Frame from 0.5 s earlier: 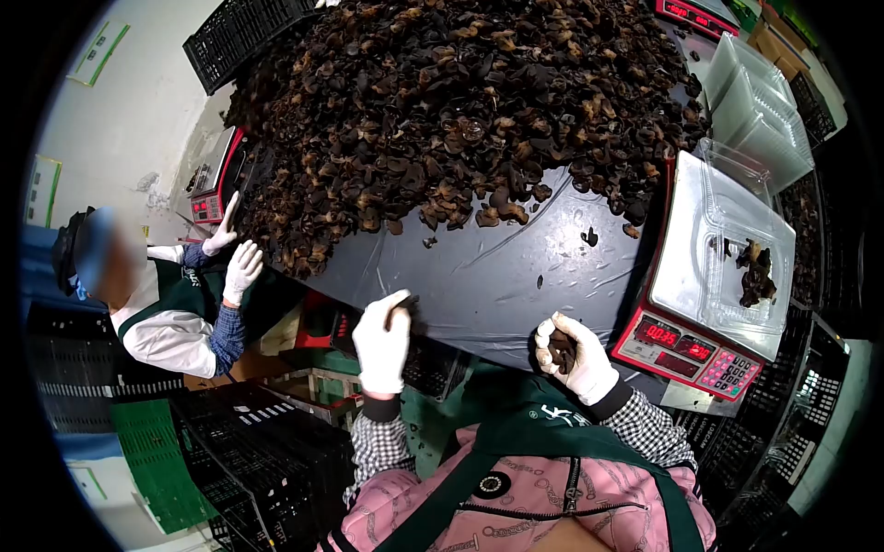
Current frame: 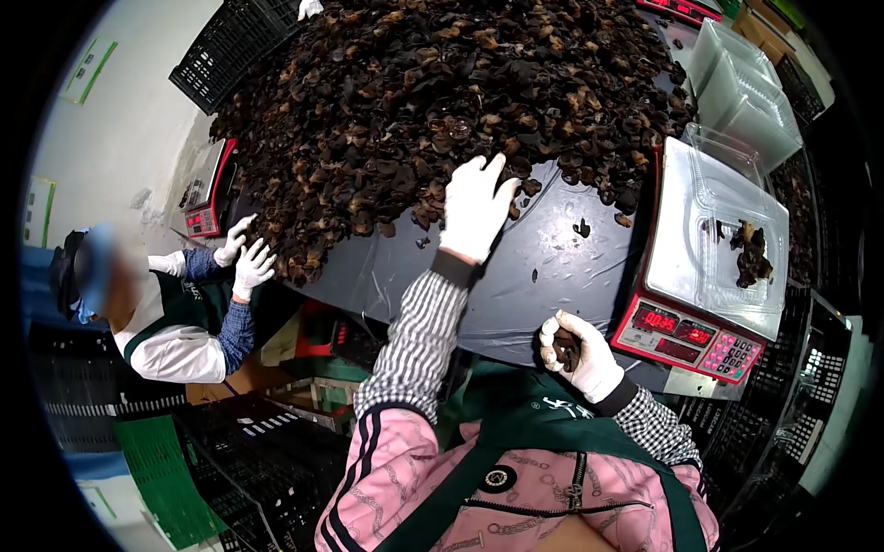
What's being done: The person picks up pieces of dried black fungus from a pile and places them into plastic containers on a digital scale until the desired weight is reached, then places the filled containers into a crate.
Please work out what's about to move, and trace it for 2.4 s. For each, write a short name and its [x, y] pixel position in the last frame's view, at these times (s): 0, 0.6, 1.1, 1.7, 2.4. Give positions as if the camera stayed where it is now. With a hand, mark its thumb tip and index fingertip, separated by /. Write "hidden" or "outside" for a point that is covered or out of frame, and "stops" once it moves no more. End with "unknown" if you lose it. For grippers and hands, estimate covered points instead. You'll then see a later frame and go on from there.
handful of dried black fungus: [566, 348] [575, 359] [581, 363] [582, 358] [574, 360]
dark dried fungus piece: hidden [576, 265] [572, 300] stops
left hand: [511, 182]/[499, 157] [548, 307]/[555, 287] [533, 202]/[541, 191] [570, 225]/[572, 218] [512, 203]/[526, 194]
right hand: [563, 313]/[549, 332] [572, 327]/[557, 341] [582, 343]/[560, 305] [593, 315]/[570, 328] [570, 336]/[562, 324]

